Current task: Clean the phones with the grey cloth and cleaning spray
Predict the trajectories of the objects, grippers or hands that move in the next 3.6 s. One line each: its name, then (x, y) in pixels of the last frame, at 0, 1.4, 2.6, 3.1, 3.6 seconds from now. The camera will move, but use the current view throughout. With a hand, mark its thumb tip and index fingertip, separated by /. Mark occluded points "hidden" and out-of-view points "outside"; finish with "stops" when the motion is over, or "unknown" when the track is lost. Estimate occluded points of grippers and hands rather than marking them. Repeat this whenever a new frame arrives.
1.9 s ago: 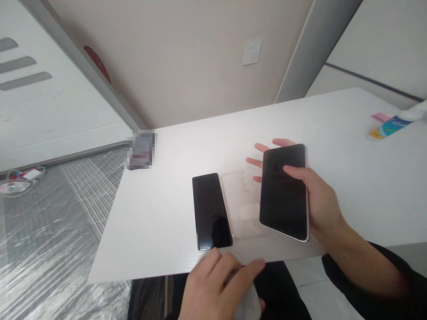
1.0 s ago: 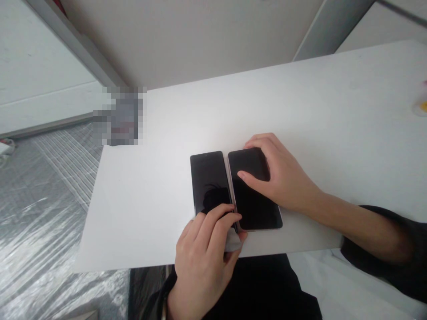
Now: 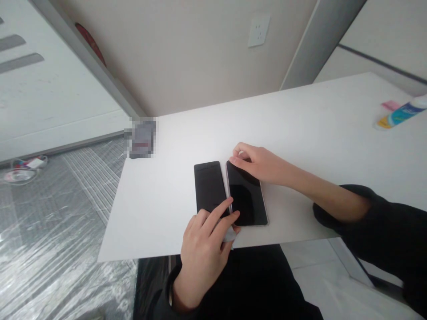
grey cloth: (229, 235) (206, 234) (240, 275) (317, 303) (343, 165)
left hand: (228, 227)/(237, 216) (213, 230)/(205, 206) (207, 249)/(210, 215) (298, 300)/(273, 253) (299, 195)/(309, 193)
right hand: (228, 159)/(231, 163) (233, 164)/(229, 166) (243, 283)/(250, 278) unknown

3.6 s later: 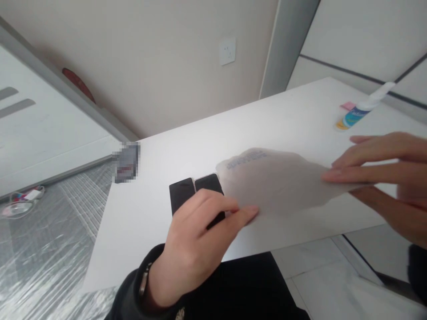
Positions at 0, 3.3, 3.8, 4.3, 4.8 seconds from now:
grey cloth: (277, 182) (257, 198) stops
cleaning spray bottle: (360, 110) (330, 144) (295, 193) (339, 127) (352, 105)
right hand: (334, 187)/(312, 182) (310, 153)/(319, 116) (278, 191)/(262, 183) (317, 133)/(325, 105) (337, 104)/(353, 88)

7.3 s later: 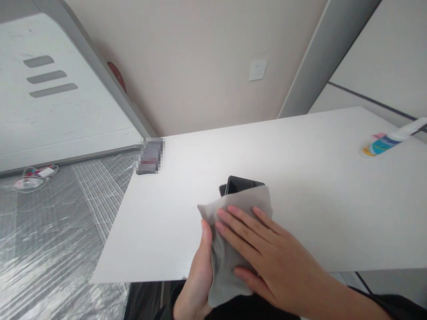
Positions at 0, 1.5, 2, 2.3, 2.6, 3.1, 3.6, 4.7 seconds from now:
black-screen phone with white back: (242, 187) hidden (239, 185) (238, 234) (236, 183) (230, 220) (234, 212) (286, 209)
grey cloth: (234, 236) (219, 227) (232, 219) (240, 196) (228, 224) (246, 203) (243, 218) hidden
right hand: (236, 253)/(216, 217) (227, 269)/(212, 228) (236, 253)/(214, 215) (255, 221)/(243, 181) (239, 257)/(221, 214) (245, 221)/(251, 177) (260, 233)/(254, 212) unknown

